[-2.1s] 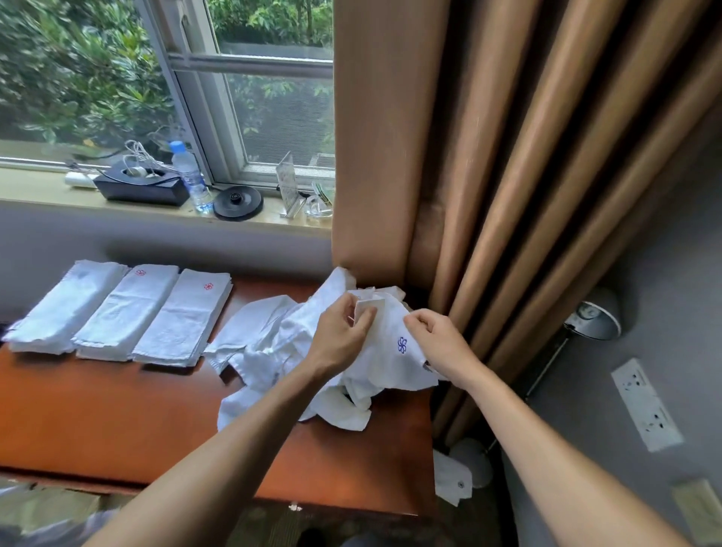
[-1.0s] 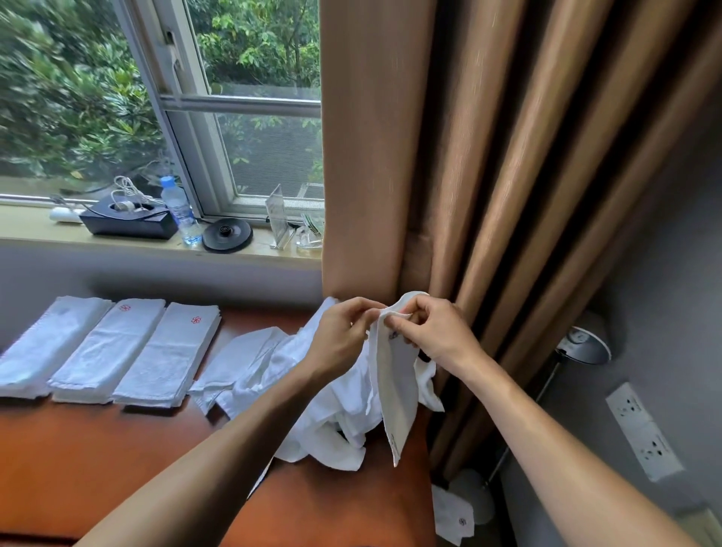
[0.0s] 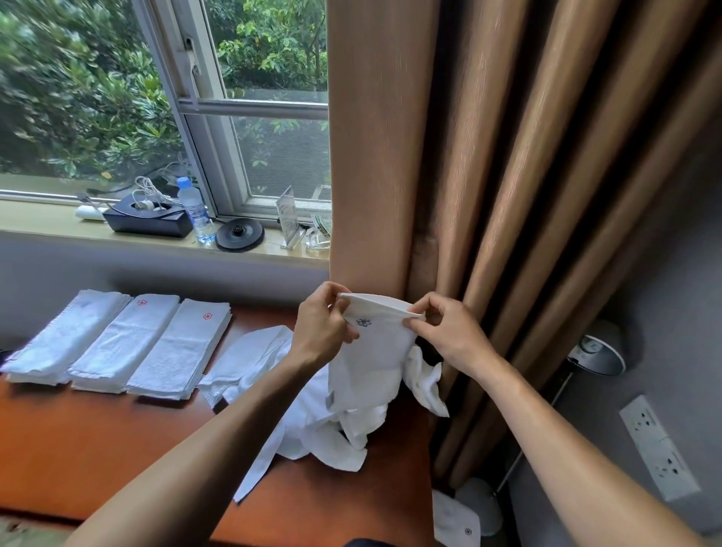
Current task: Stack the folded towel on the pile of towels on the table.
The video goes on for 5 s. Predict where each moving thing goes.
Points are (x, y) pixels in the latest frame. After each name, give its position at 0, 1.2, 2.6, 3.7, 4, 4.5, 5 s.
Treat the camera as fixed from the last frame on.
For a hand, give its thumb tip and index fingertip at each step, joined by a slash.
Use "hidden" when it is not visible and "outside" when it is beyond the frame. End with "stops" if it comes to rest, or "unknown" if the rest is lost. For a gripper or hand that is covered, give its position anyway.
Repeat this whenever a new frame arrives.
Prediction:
white towel with dark blue flower: (370, 355) (268, 431) outside outside outside outside (77, 327)
left hand: (339, 299)/(349, 304) (199, 414)/(206, 414) outside outside outside outside (56, 278)/(62, 279)
right hand: (404, 322)/(411, 320) (268, 373)/(270, 374) outside outside outside outside/(2, 321) (102, 281)/(101, 286)

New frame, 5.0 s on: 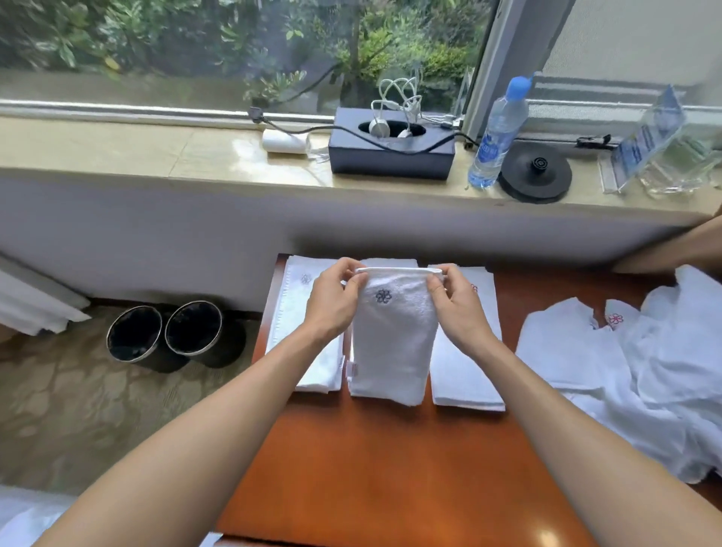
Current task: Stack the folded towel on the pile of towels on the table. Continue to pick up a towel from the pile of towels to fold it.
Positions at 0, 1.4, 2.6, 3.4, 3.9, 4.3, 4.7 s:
left hand: (364, 272)/(369, 274) (372, 296)/(373, 277) (317, 490)/(327, 452) outside outside outside outside
right hand: (431, 274)/(427, 280) (405, 304)/(419, 269) (373, 509)/(384, 474) outside outside outside outside

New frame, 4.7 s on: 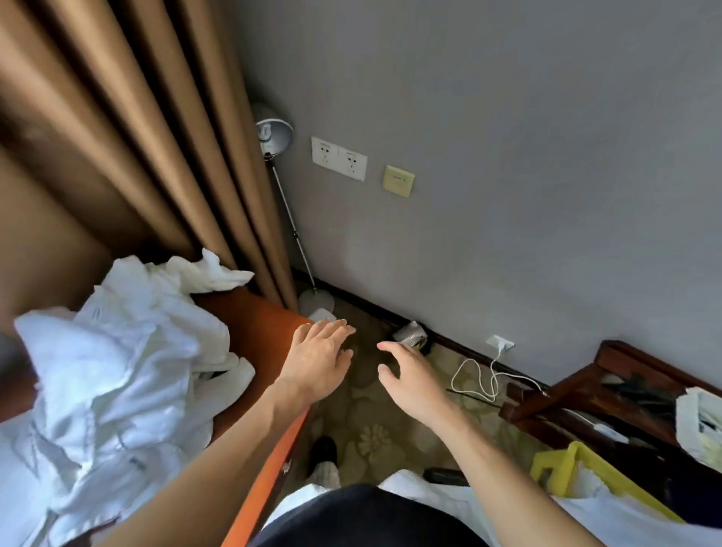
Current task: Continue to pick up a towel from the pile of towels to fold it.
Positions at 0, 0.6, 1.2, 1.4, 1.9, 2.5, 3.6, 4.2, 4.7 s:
white towel with red flower: hidden hidden hidden hidden (73, 339) (76, 319) (129, 216) (218, 235) (212, 253)
left hand: (350, 347)/(354, 325) (316, 274)/(308, 259) (214, 293)/(195, 283) (169, 309)/(153, 299) (152, 336)/(117, 328) (98, 322)/(96, 317) (62, 238)/(72, 248) (130, 260)/(127, 262) (154, 245)/(169, 248)
right hand: (383, 365)/(379, 345) (351, 259)/(340, 249) (230, 256)/(210, 252) (191, 268)/(171, 265) (133, 320)/(104, 324) (144, 302)/(117, 305) (90, 118)/(104, 140) (153, 146)/(167, 156) (194, 210)/(205, 204)

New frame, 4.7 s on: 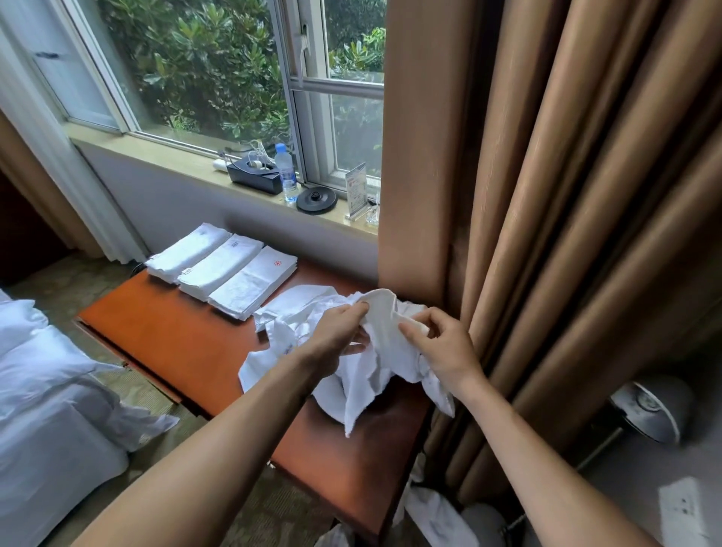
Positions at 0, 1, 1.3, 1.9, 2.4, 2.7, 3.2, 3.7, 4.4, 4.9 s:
white towel with red flower: (381, 350) (383, 396) (386, 405) (392, 412) (399, 416) (402, 423) (403, 439) (393, 427) (406, 426) (407, 419)
left hand: (366, 307)/(369, 317) (387, 340)/(389, 331) (389, 355)/(398, 348) (391, 357)/(393, 358) (392, 360)/(391, 362) (401, 373)/(396, 375) (380, 405)/(368, 410) (376, 385)/(369, 361) (405, 411)/(418, 406) (379, 421)/(394, 415)
right hand: (402, 325)/(408, 331) (398, 343)/(395, 347) (401, 349)/(391, 349) (399, 358)/(388, 347) (398, 361)/(386, 353) (402, 381)/(394, 370) (433, 416)/(424, 407) (440, 408)/(433, 403) (417, 364)/(416, 361) (453, 384)/(454, 368)

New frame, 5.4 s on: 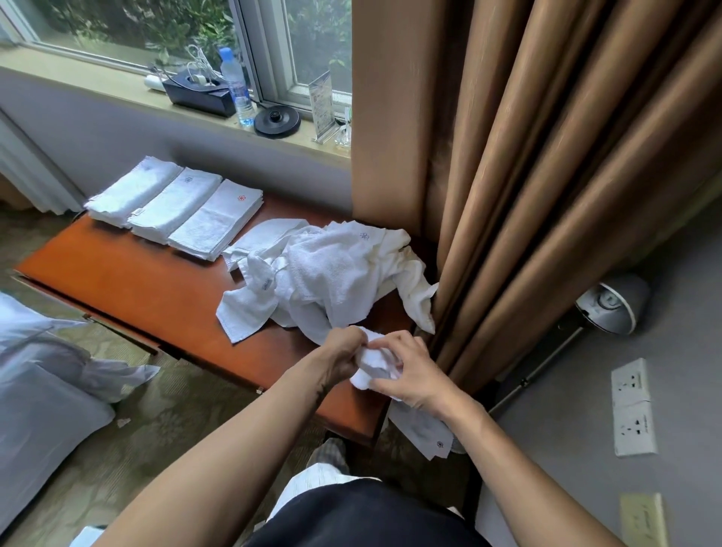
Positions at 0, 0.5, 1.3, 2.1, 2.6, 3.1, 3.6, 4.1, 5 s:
white towel with red flower: (375, 361) (332, 342) (179, 279) (122, 253) (45, 253) outside outside outside (76, 152)
left hand: (363, 349)/(368, 339) (300, 346)/(315, 328) (148, 275)/(155, 271) (95, 247)/(93, 247) (10, 236)/outside outside outside outside (88, 124)/(86, 123)
right hand: (366, 382)/(365, 350) (365, 327)/(354, 321) (211, 265)/(194, 264) (136, 217)/(114, 222) (71, 214)/(60, 211) outside outside (18, 168)/(10, 167) (110, 134)/(107, 136)

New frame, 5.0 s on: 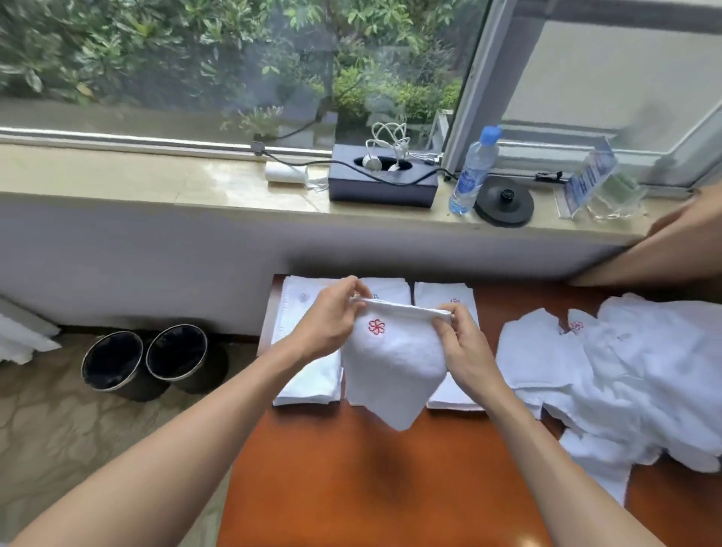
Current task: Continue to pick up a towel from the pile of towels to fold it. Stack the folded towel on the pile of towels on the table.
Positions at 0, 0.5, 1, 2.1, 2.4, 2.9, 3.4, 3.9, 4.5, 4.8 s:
white towel with red flower: (394, 361) (478, 370) (457, 355) (450, 343) (452, 340) (450, 340) (446, 344) stops
left hand: (358, 299)/(367, 302) (447, 302)/(449, 305) (430, 286)/(433, 287) (436, 354)/(438, 328) (453, 380)/(453, 367) (438, 394)/(437, 378) (428, 429)/(431, 407) (510, 523)/(521, 495) outside outside
right hand: (436, 314)/(430, 319) (516, 312)/(509, 312) (484, 288)/(479, 288) (480, 367)/(493, 341) (483, 397)/(474, 377) (482, 399)/(474, 382) (488, 448)/(481, 430) outside/(571, 543) outside outside

